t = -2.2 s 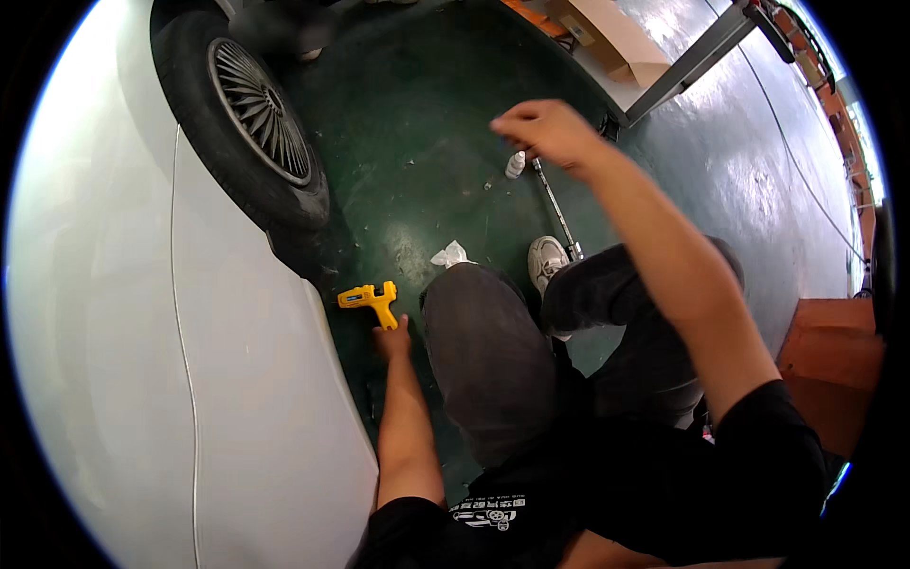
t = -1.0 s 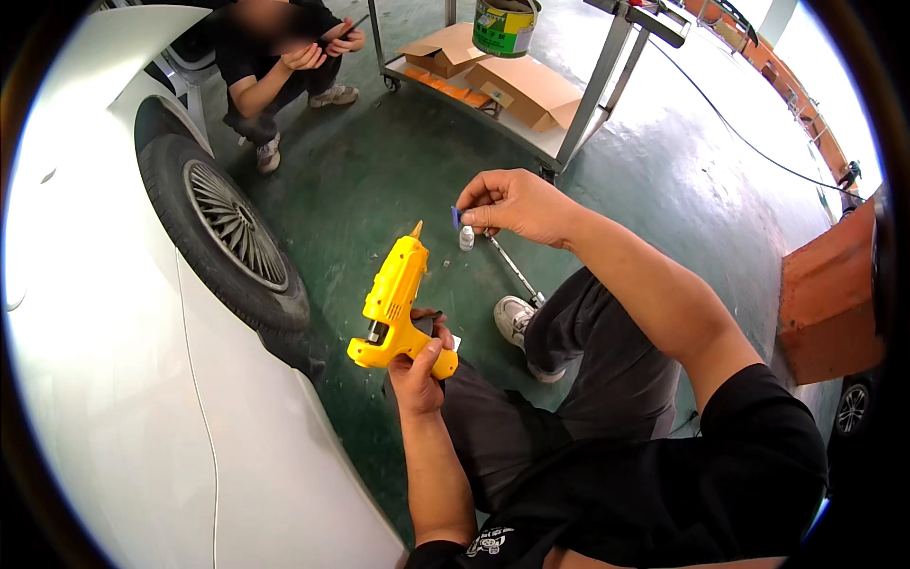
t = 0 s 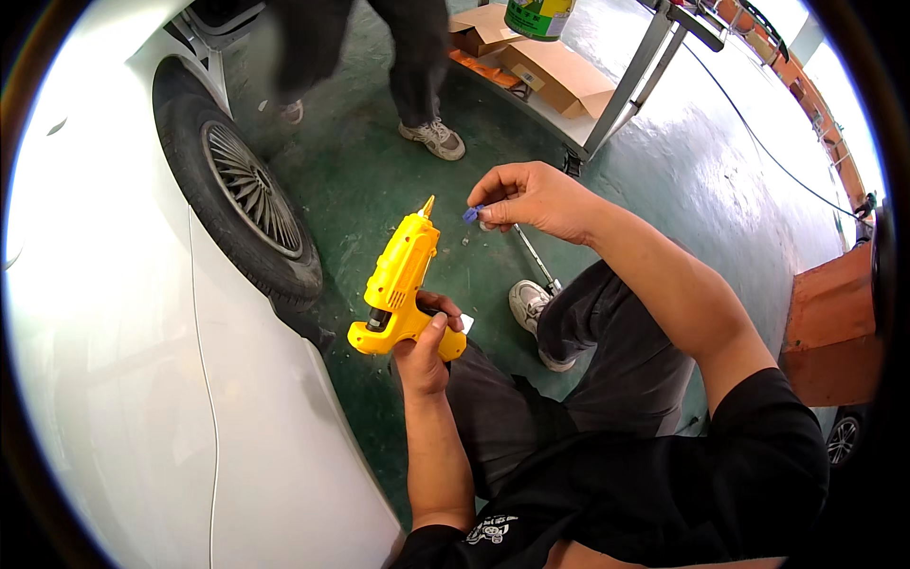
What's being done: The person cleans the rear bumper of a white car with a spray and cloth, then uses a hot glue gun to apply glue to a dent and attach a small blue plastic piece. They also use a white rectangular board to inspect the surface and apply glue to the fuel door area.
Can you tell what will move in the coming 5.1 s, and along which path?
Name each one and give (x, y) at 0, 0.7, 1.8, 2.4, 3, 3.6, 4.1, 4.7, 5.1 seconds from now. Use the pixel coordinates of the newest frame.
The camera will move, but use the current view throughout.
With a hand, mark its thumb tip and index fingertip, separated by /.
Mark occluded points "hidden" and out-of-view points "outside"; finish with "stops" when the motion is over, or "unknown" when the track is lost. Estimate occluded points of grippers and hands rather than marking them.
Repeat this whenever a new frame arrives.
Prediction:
yellow hot glue gun: (401, 286) (403, 292) (412, 293) (411, 292) (413, 294) (417, 288) (411, 297) (437, 305) (450, 286)
small blue plastic tab: (471, 215) (458, 212) (457, 215) (459, 208) (461, 206) (462, 201) (452, 224) (452, 222) (444, 244)
left hand: (445, 321)/(431, 296) (443, 322)/(428, 298) (451, 324)/(433, 299) (450, 323)/(435, 304) (452, 327)/(436, 301) (450, 314)/(425, 280) (391, 329)/(417, 290) (456, 342)/(454, 304) (463, 314)/(457, 277)
right hand: (486, 216)/(476, 208) (473, 213)/(467, 208) (473, 214)/(462, 212) (475, 206)/(464, 204) (476, 204)/(464, 200) (480, 198)/(470, 196) (469, 220)/(460, 219) (467, 218)/(460, 219) (460, 244)/(444, 249)

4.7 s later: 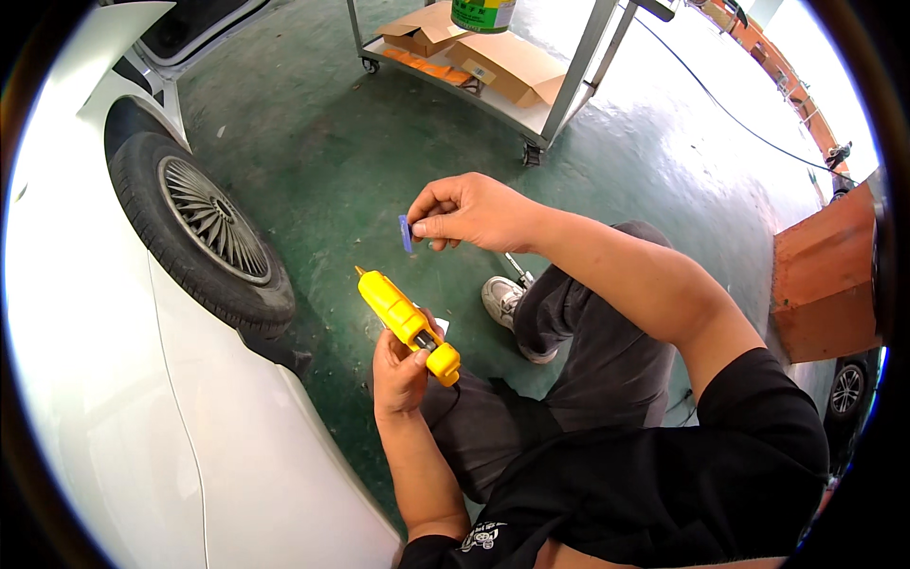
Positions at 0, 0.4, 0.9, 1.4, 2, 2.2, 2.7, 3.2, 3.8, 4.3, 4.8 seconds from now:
yellow hot glue gun: (402, 317) (413, 297) (432, 289) (407, 311) (412, 331) (418, 334) (414, 335) (408, 334) (386, 339) (388, 343) (396, 341)
small blue plastic tab: (405, 232) (401, 255) (395, 247) (366, 282) (400, 240) (404, 244) (405, 254) (431, 272) (425, 313) (422, 289) (407, 264)
left hand: (424, 353)/(421, 313) (430, 324)/(421, 285) (430, 316)/(403, 302) (451, 349)/(419, 341) (430, 381)/(410, 374) (434, 383)/(416, 374) (430, 385)/(412, 376) (414, 385)/(400, 379) (383, 374)/(377, 363) stops
right hand: (419, 227)/(414, 227) (416, 253)/(402, 260) (407, 247)/(402, 251) (377, 283)/(379, 286) (412, 241)/(409, 241) (417, 244)/(411, 244) (416, 253)/(410, 252) (433, 272)/(433, 277) (435, 316)/(436, 316) (430, 289)/(426, 292) (421, 264)/(412, 262)

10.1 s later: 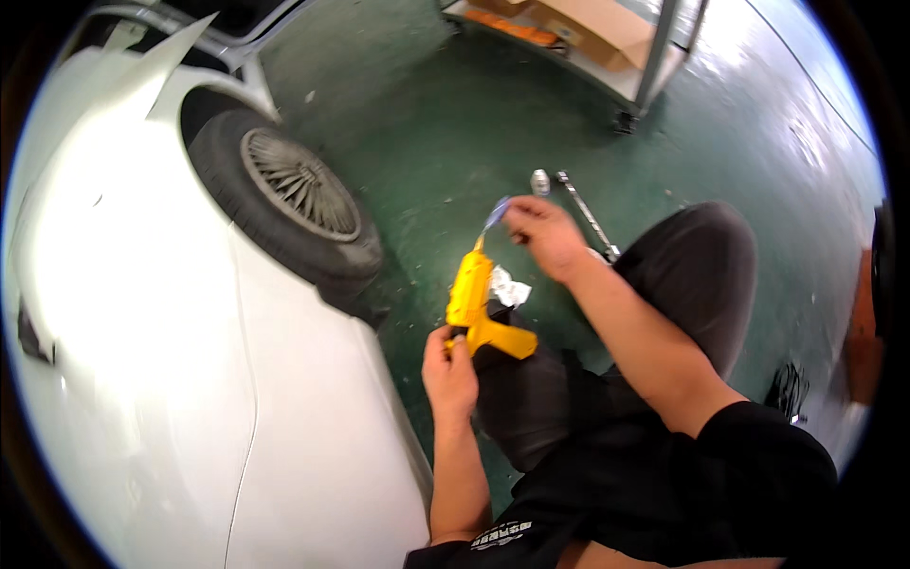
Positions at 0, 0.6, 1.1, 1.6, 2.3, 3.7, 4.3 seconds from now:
yellow hot glue gun: (476, 303) (482, 311) (487, 318) (484, 313) (485, 314) (485, 313) (456, 281)
small blue plastic tab: (496, 213) (290, 144) (194, 165) (187, 159) (178, 169) stops
left hand: (459, 337)/(456, 329) (466, 328)/(463, 323) (473, 333)/(471, 333) (471, 331)/(469, 330) (472, 332)/(469, 330) (472, 330)/(470, 328) (441, 317)/(435, 306)
right hand: (509, 215)/(502, 209) (298, 138)/(297, 140) (198, 159)/(203, 163) (186, 151)/(193, 155) (175, 161)/(185, 162) (176, 168)/(186, 170) (525, 145)/(527, 151)

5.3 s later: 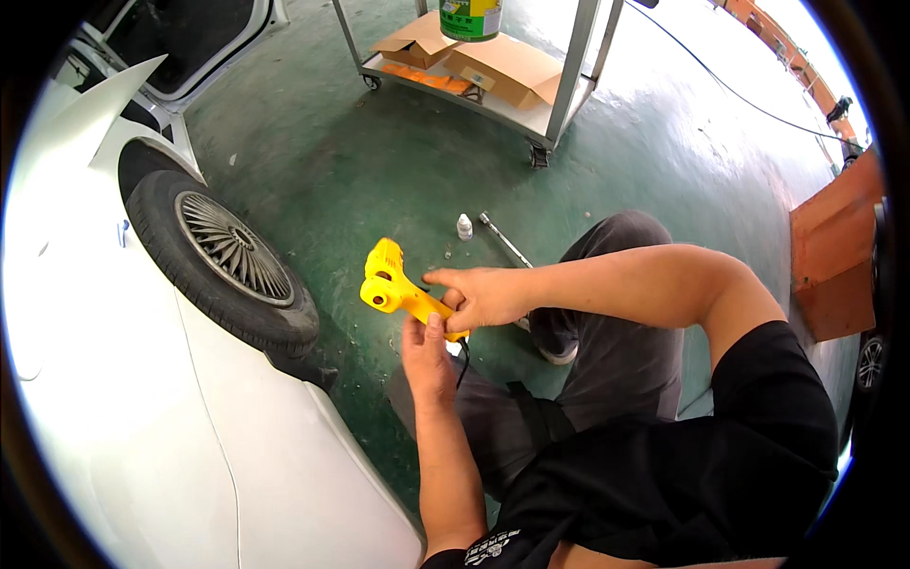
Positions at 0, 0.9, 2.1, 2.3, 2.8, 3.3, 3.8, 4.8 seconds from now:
yellow hot glue gun: (398, 287) (415, 312) hidden hidden hidden (400, 334) (375, 333) (332, 358)
translucent glue stick: hidden hidden hidden hidden hidden (722, 123) (502, 240) (420, 413)
left hand: (427, 317)/(426, 300) (439, 316)/(436, 310) (382, 337)/(377, 338) (385, 338)/(378, 334) (392, 340)/(385, 332) (392, 335)/(385, 329) (398, 336)/(393, 336) (403, 336)/(381, 336)
right hand: (451, 329)/(435, 279) (463, 340)/(438, 312) (461, 314)/(447, 294) (465, 249)/(449, 223) (670, 159)/(664, 150) (741, 115)/(734, 112) (482, 262)/(465, 249) (468, 374)/(433, 376)

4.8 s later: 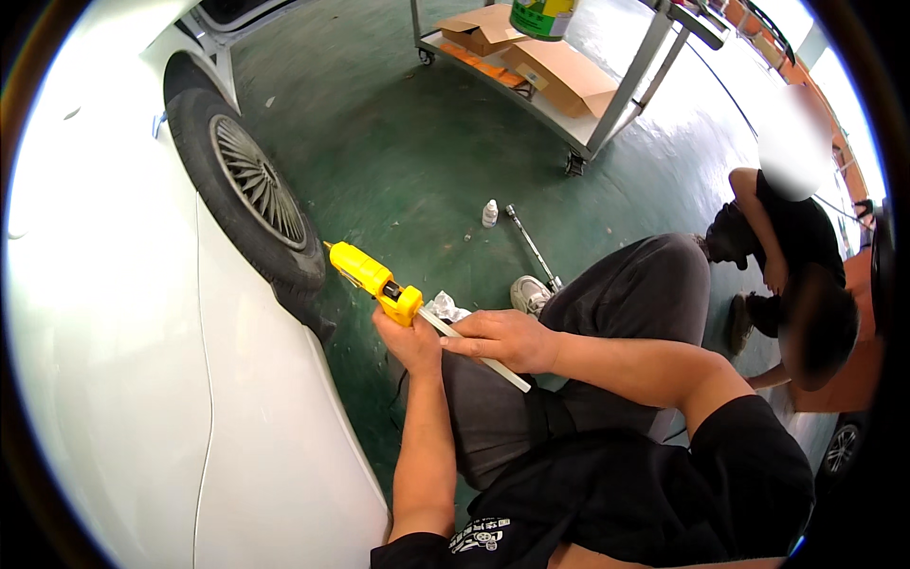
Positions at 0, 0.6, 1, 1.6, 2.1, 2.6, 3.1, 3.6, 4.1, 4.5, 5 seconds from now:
yellow hot glue gun: (375, 282) (358, 291) (362, 287) (355, 331) (363, 355) stops
translucent glue stick: (475, 350) (454, 361) (453, 360) (398, 296) (401, 319) (395, 326) (395, 326) (395, 326) (395, 326) (395, 326) hidden
white rectangular reflector board: (135, 21) (135, 21) (135, 21) (135, 21) (135, 21) (135, 21) (135, 21) (135, 21) (135, 21) (135, 21) (205, 150)
left hand: (411, 304)/(389, 299) (414, 306)/(391, 303) (416, 306)/(394, 300) (389, 346)/(368, 351) (403, 374)/(386, 374) (415, 376)/(410, 379) (379, 324)/(379, 324) (425, 308)/(421, 310) (425, 304)/(420, 306) (425, 303)/(421, 304) (418, 308)/(415, 309)
right hand: (475, 352)/(442, 346) (474, 357)/(438, 353) (472, 358)/(436, 351) (485, 341)/(460, 312) (486, 358)/(461, 336) (485, 365)/(466, 347) (506, 296)/(483, 273) (522, 261)/(506, 240) (493, 252)/(474, 222) outside (275, 70)/(239, 43)

